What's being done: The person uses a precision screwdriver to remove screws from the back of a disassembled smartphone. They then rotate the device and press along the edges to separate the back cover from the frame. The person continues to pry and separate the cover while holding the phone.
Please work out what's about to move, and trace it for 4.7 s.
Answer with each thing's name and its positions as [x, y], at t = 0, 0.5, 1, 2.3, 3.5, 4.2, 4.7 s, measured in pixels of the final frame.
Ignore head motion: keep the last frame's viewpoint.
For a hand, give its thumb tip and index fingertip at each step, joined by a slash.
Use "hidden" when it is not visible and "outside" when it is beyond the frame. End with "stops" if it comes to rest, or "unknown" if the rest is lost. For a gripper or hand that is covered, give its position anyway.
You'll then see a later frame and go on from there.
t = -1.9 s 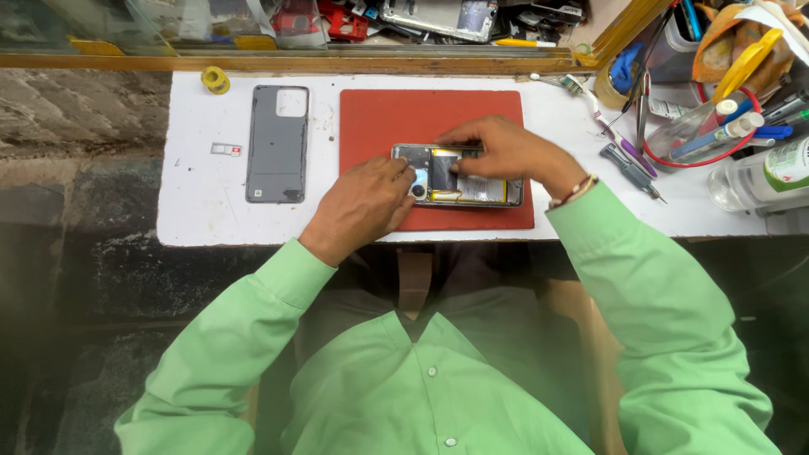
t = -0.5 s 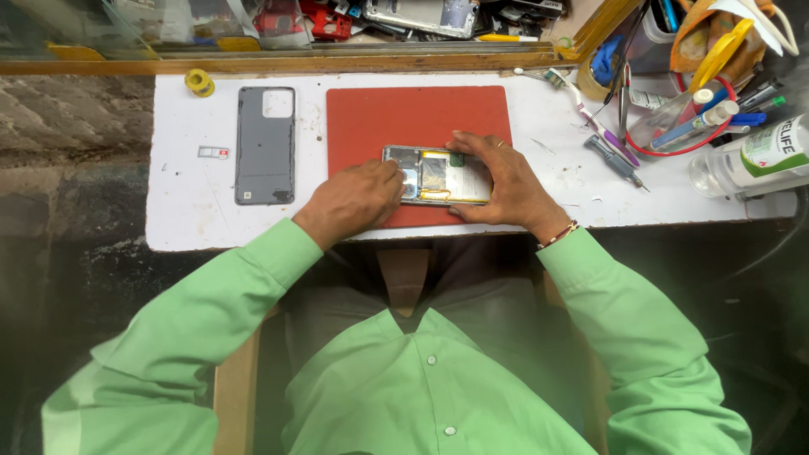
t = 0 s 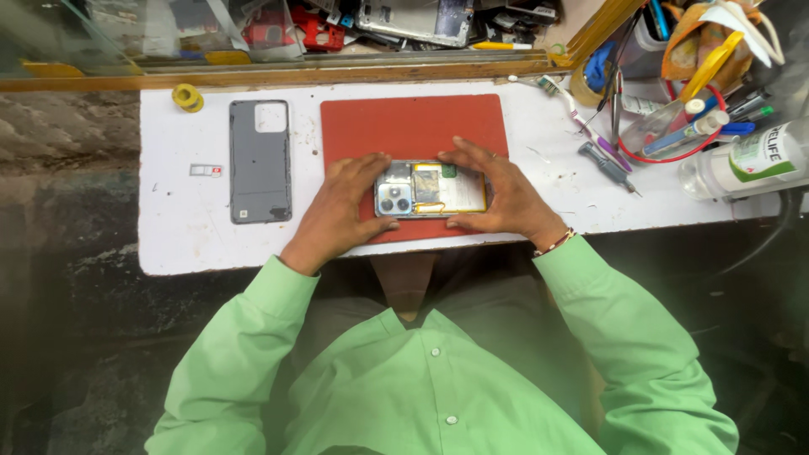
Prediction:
grey precision screwdriver: [608, 167] [608, 167] hidden [536, 200] [505, 199] stops
left hand: [396, 229]/[390, 156] [397, 231]/[382, 158] [391, 225]/[377, 158] [384, 233]/[371, 165] [386, 228]/[374, 162] [388, 227]/[377, 162] [461, 230]/[454, 196]
right hand: [451, 227]/[456, 137] [435, 213]/[419, 180] [571, 163]/[578, 143] [531, 207]/[550, 172] [498, 189]/[506, 180] [507, 180]/[513, 173] [504, 200]/[510, 192]

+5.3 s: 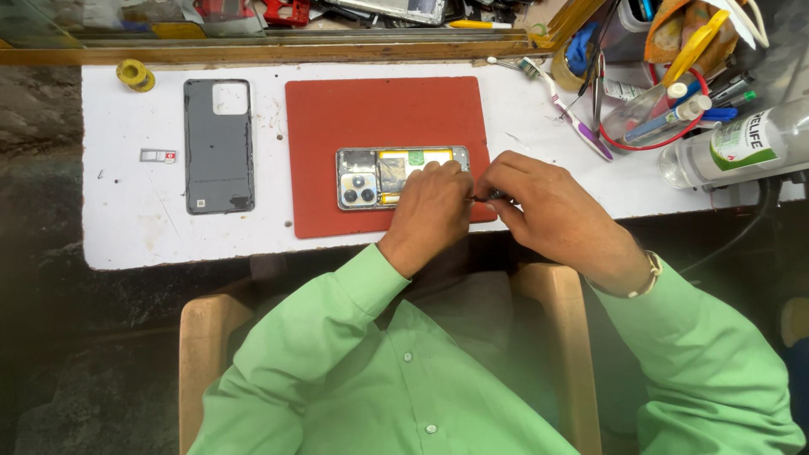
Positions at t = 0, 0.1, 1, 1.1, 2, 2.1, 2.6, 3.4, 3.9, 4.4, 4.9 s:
grey precision screwdriver: [496, 195] [498, 193] [526, 168] [525, 168] [511, 186] [510, 186] [481, 187] [481, 189] [481, 187] [483, 189] [518, 188]
left hand: [464, 197]/[461, 199] [464, 199]/[461, 198] [478, 178]/[467, 177] [478, 178]/[467, 175] [335, 180]/[331, 178] [342, 184]/[337, 178] [363, 219]/[342, 150] [360, 223]/[341, 161] [362, 222]/[344, 162] [457, 206]/[453, 196] [455, 198]/[455, 202]
right hand: [493, 203]/[486, 192] [501, 203]/[496, 192] [515, 175]/[525, 156] [515, 173]/[526, 156] [502, 190]/[509, 172] [498, 192]/[506, 175] [488, 192]/[469, 164] [469, 206]/[468, 178] [466, 202]/[471, 171] [470, 211]/[477, 162] [520, 201]/[514, 191]

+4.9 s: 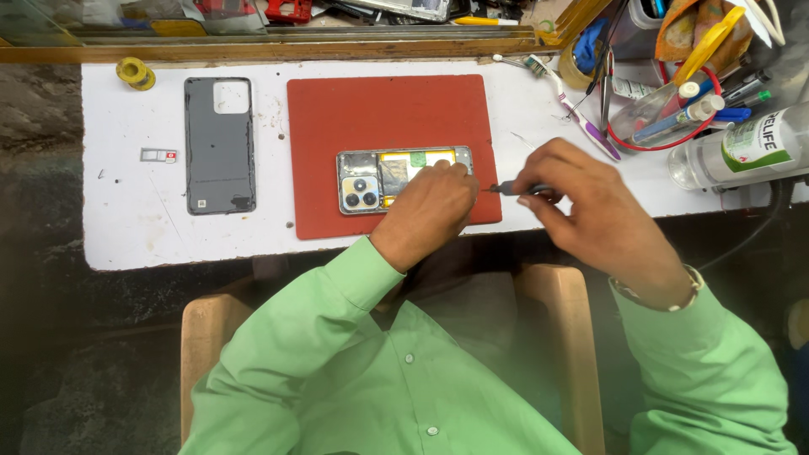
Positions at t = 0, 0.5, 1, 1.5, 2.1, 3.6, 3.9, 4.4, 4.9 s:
grey precision screwdriver: [523, 188] [531, 189] [518, 200] [517, 193] [526, 200] [508, 196] [512, 191] [530, 184] [526, 189]
left hand: [459, 197]/[458, 202] [462, 199]/[461, 195] [466, 192]/[456, 188] [455, 172]/[461, 173] [461, 201]/[459, 199] [469, 176]/[458, 178] [470, 184]/[462, 180] [444, 196]/[443, 183] [462, 195]/[450, 194]
right hand: [525, 202]/[519, 191] [523, 197]/[529, 182] [509, 208]/[517, 195] [510, 201]/[518, 184] [523, 209]/[529, 191] [502, 203]/[511, 189] [505, 197]/[512, 183] [523, 192]/[534, 175] [520, 197]/[530, 183]

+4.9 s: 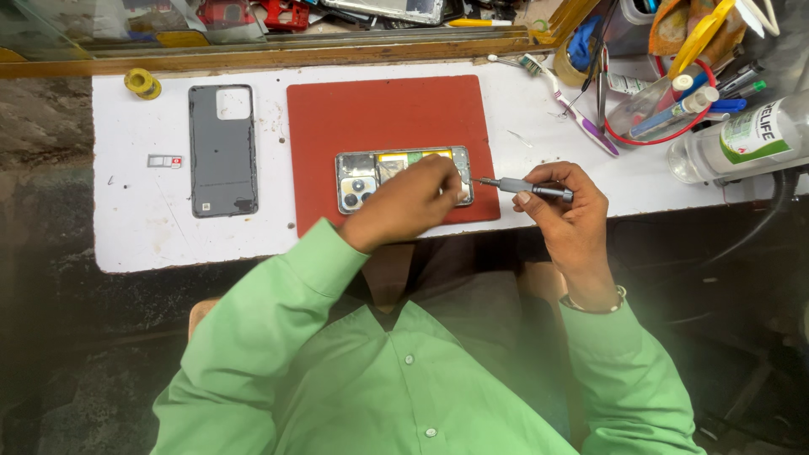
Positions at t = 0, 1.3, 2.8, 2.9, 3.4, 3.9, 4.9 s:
grey precision screwdriver: [526, 187] [467, 172] [509, 176] [508, 174] [492, 164] [487, 164] [476, 162]
left hand: [462, 195]/[450, 194] [408, 77]/[390, 48] [357, 226]/[344, 164] [357, 224]/[342, 166] [353, 224]/[330, 172] [352, 221]/[327, 169] [353, 223]/[334, 174]
right hand: [519, 195]/[529, 181] [464, 181]/[473, 170] [503, 184]/[505, 161] [504, 182]/[504, 159] [479, 177]/[484, 152] [463, 156]/[468, 141] [467, 172]/[465, 144]

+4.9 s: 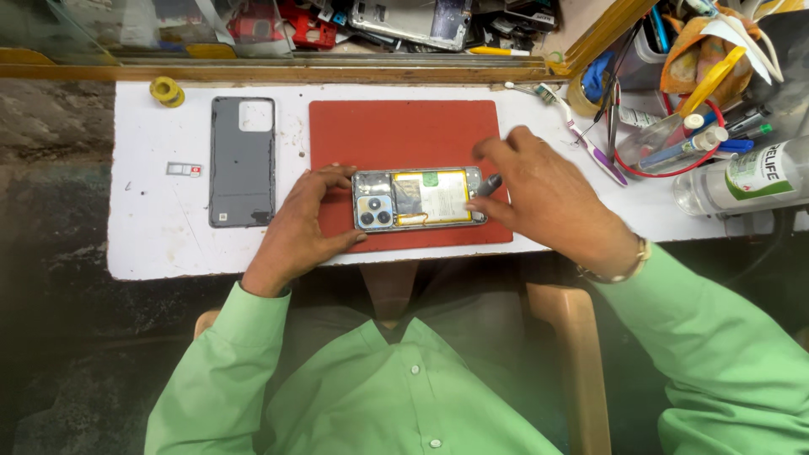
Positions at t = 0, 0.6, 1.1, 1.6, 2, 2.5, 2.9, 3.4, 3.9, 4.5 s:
grey precision screwdriver: [489, 185] [486, 190] [507, 198] [522, 199] [525, 197] [517, 182] [499, 187] [500, 188] [503, 187] [510, 195]
left hand: [362, 238]/[346, 188] [429, 222]/[429, 207] [470, 205]/[463, 197] [479, 202]/[477, 194] [373, 195]/[366, 185] [364, 218]/[354, 184] [367, 241]/[356, 172] [367, 243]/[356, 175] [306, 192]/[292, 163] [391, 216]/[386, 192]
right hand: [479, 193]/[478, 166] [488, 185]/[498, 177] [521, 212]/[517, 205] [520, 209]/[522, 199] [524, 203]/[524, 191] [493, 186]/[513, 168] [501, 172]/[505, 162] [501, 173]/[505, 163] [496, 180]/[498, 168] [515, 203]/[504, 192]

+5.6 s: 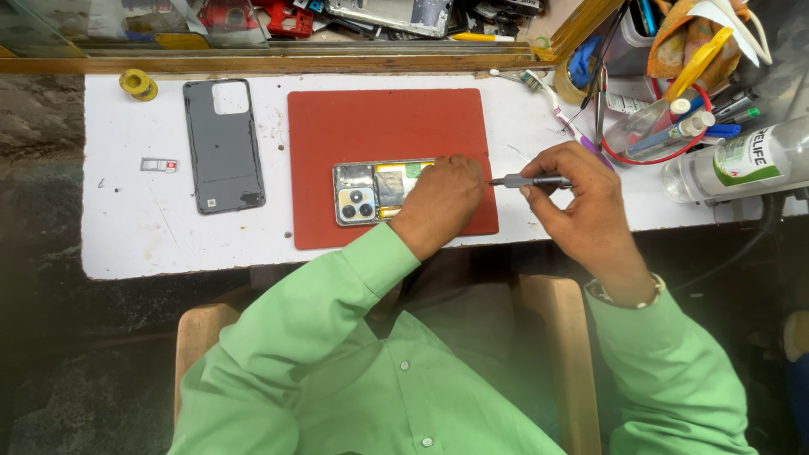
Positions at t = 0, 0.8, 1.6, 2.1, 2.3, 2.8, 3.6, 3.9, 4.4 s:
grey precision screwdriver: [530, 181] [513, 189] [504, 183] [490, 178] [484, 176] [485, 178] [521, 180] [518, 189] [516, 200]
left hand: [461, 190]/[462, 184] [449, 173]/[454, 174] [452, 176]/[457, 176] [454, 176]/[451, 176] [451, 178]/[456, 176] [459, 192]/[455, 179] stops
right hand: [525, 187]/[528, 174] [510, 195]/[514, 177] [505, 191]/[499, 166] [479, 176]/[491, 167] [476, 189]/[481, 157] [475, 190]/[486, 157] [521, 190]/[521, 177] [508, 194]/[514, 180] [505, 200]/[511, 193]

